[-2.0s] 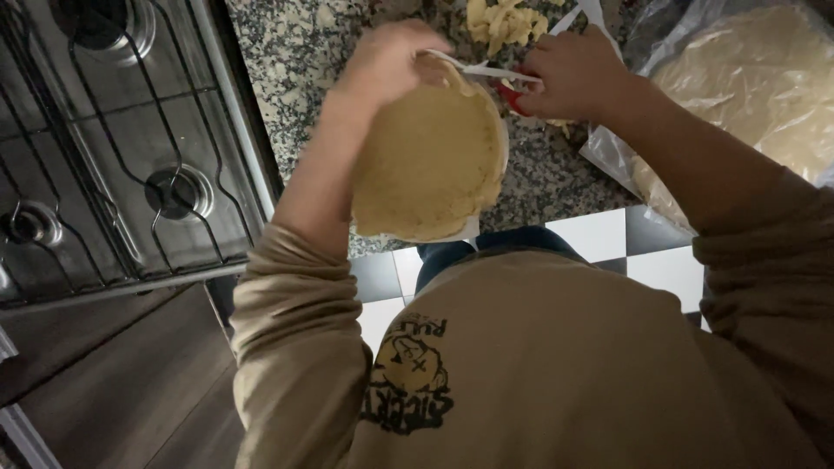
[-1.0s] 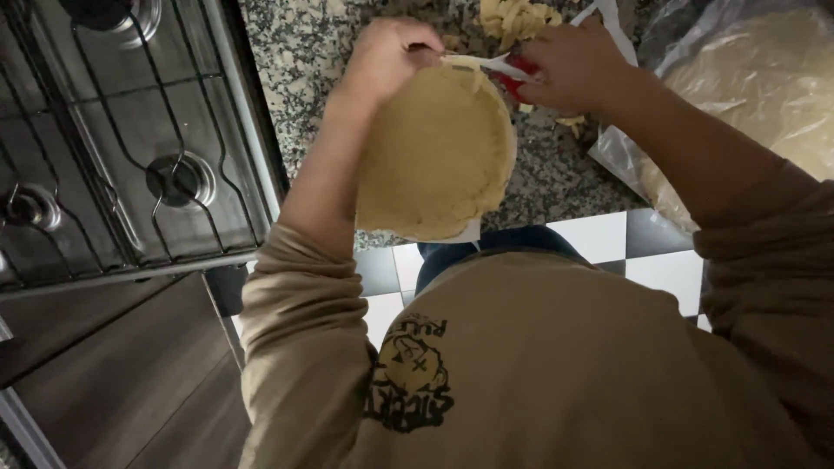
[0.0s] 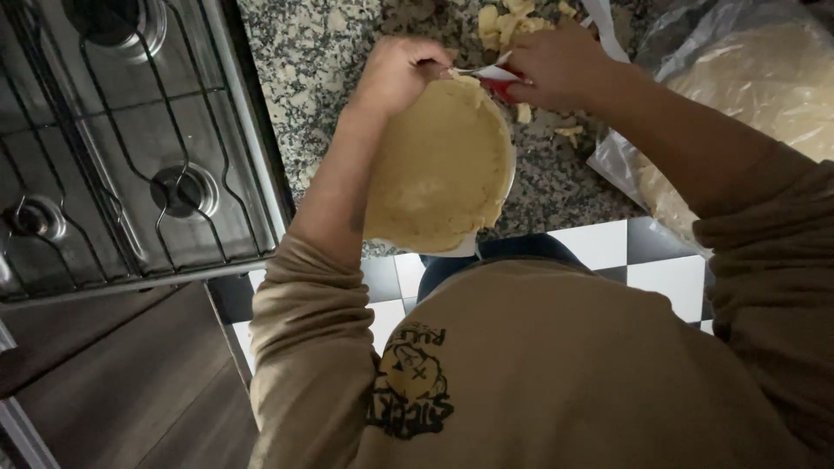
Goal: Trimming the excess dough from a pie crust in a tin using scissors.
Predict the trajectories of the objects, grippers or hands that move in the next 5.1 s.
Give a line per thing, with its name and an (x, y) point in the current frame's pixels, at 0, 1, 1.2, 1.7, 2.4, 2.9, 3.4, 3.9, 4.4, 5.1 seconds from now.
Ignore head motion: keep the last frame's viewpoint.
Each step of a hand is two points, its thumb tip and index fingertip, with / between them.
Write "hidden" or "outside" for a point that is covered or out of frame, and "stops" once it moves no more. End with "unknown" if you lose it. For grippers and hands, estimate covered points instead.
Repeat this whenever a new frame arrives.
red-handled scissors: (498, 85) (490, 85) (487, 75) (485, 73) (472, 75) (468, 71) (463, 69) (461, 63) (455, 66) (454, 58)
long white parchment strip: (493, 73) (488, 73) (487, 58) (482, 57) (475, 47) (466, 36) (469, 24) (461, 23) (462, 21) (446, 36)
left hand: (448, 72)/(446, 62) (426, 87)/(426, 65) (424, 86)/(428, 73) (427, 76)/(423, 65) (427, 74)/(424, 62) (403, 103)/(399, 71) (396, 85)/(397, 76) (405, 80)/(410, 73) (416, 80)/(420, 72) (395, 90)/(395, 79)
right hand: (510, 94)/(526, 76) (508, 92)/(510, 63) (505, 87)/(513, 51) (511, 81)/(501, 49) (496, 78)/(489, 48) (491, 76)/(483, 41) (492, 72)/(483, 43) (484, 69)/(488, 41) (481, 69)/(488, 51) (475, 64)/(467, 31)

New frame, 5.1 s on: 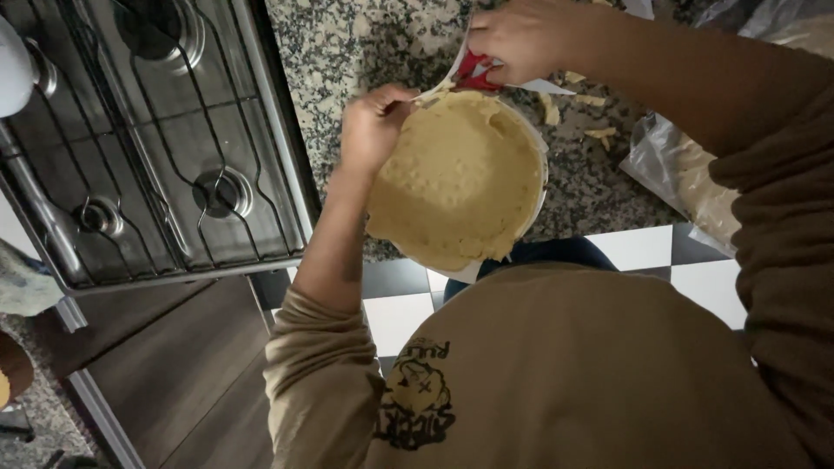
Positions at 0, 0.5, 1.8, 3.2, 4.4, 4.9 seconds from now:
round tin lined with pie dough: (457, 179) (461, 185) (471, 190) (479, 187) stops
long white parchment strip: (460, 55) (454, 57) (453, 60) (459, 89) stops
left hand: (411, 108)/(411, 98) (424, 107)/(420, 101) (419, 121)/(416, 113) (430, 130)/(418, 122) (458, 123)/(433, 111) (467, 121)/(437, 108)
right hand: (490, 79)/(482, 48) (486, 84)/(476, 60) (486, 90)/(473, 64) (493, 91)/(494, 70) (492, 94)/(485, 75) (491, 95)/(481, 76)

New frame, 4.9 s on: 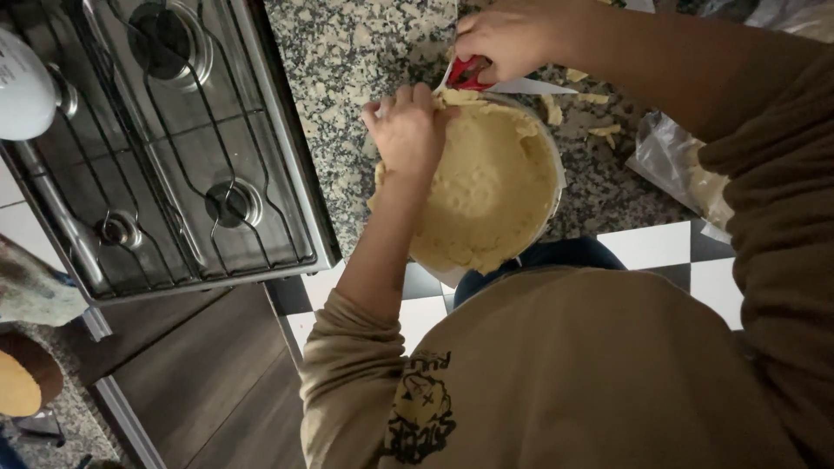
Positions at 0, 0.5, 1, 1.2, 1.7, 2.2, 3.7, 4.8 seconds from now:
red-handled scissors: (463, 77) (462, 76) (463, 77) (462, 78) (460, 84) (454, 87) (455, 84) (445, 83)
long white parchment strip: (447, 73) (444, 76) (443, 76) (444, 74) (445, 70) (442, 63) (434, 65) (419, 46)
left hand: (457, 112)/(425, 101) (420, 133)/(397, 102) (413, 123)/(407, 117) (413, 123)/(406, 117) (423, 115)/(417, 109) (429, 111)/(422, 108) (416, 131)/(412, 118) (414, 129)/(408, 119)
right hand: (481, 82)/(469, 63) (480, 81)/(469, 61) (481, 81)/(477, 64) (480, 80)/(476, 62) (479, 86)/(471, 70) (470, 88)/(463, 72) (474, 87)/(464, 67) (459, 86)/(443, 71)

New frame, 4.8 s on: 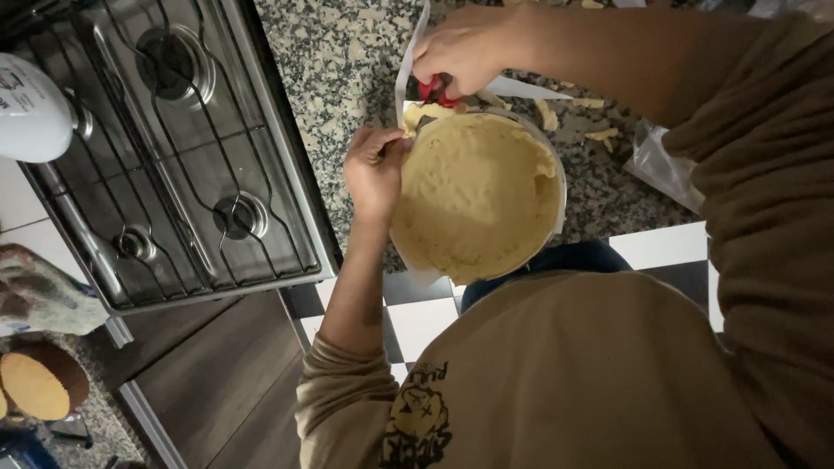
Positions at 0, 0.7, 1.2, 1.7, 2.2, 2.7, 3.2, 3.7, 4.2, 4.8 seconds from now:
red-handled scissors: (435, 95) (449, 89) (451, 91) (449, 92) (438, 98) (442, 99) (478, 86) (476, 84) (448, 99) (457, 93)
long white parchment strip: (407, 63) (417, 82) (415, 80) (417, 81) (412, 91) (415, 91) (410, 77) (405, 78) (405, 73) (415, 74)
curled strip of dough: (422, 113) (433, 107) (434, 107) (432, 106) (426, 111) (428, 108) (460, 91) (458, 89) (441, 103) (449, 97)
right hand: (449, 97)/(433, 84) (471, 95)/(454, 73) (468, 99)/(457, 75) (466, 96)/(454, 77) (459, 106)/(439, 86) (457, 100)/(454, 87) (496, 102)/(485, 73) (497, 104)/(487, 69) (468, 109)/(454, 80) (475, 103)/(468, 77)

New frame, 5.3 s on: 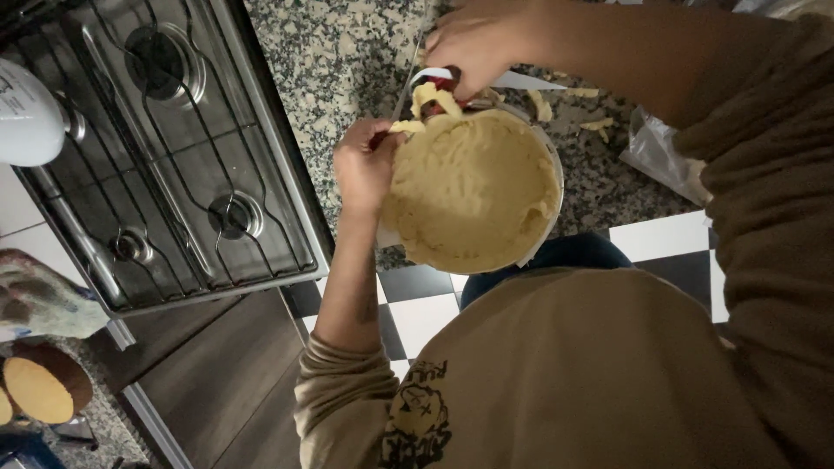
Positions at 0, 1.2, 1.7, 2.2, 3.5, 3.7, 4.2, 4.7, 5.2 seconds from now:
red-handled scissors: (439, 90) (442, 102) (449, 107) (445, 107) (445, 93) (449, 92) (513, 64) (575, 136) (568, 112)
left hand: (402, 136)/(388, 127) (395, 166)/(384, 150) (397, 150)/(393, 142) (401, 188)/(379, 165) (410, 143)/(392, 92) (410, 146)/(391, 90) (400, 162)/(377, 136) (406, 155)/(386, 139) (406, 150)/(392, 143)
right hand: (459, 100)/(440, 77) (462, 114)/(454, 80) (470, 110)/(457, 86) (463, 113)/(455, 86) (468, 97)/(459, 76) (471, 95)/(463, 74) (531, 81)/(526, 49) (573, 167)/(617, 120) (583, 134)/(615, 101)

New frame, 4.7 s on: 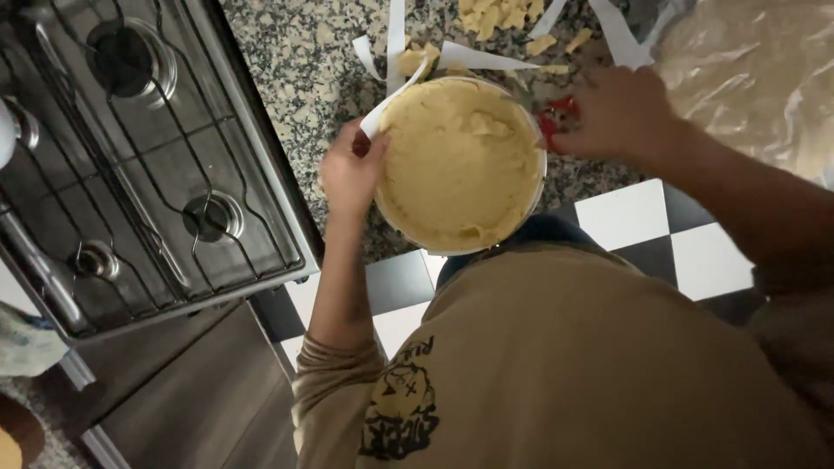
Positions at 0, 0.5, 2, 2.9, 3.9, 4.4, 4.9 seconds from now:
red-handled scissors: (553, 120) (545, 97) (512, 88) (487, 91) (473, 90) (465, 93) (454, 93)
round tin lined with pie dough: (459, 164) (461, 161) (449, 171) (448, 177) (445, 188) stops
left hand: (387, 138)/(366, 122) (387, 132)/(373, 126) (383, 139)/(374, 124) (400, 137)/(387, 122) (405, 135)/(392, 122) (408, 134)/(399, 122) (410, 138)/(395, 116)
right hand: (552, 150)/(591, 104) (559, 119)/(589, 87) (524, 115)/(537, 75) (498, 111)/(503, 81) (496, 101)/(483, 75) (485, 97)/(478, 76) (479, 101)/(466, 74)

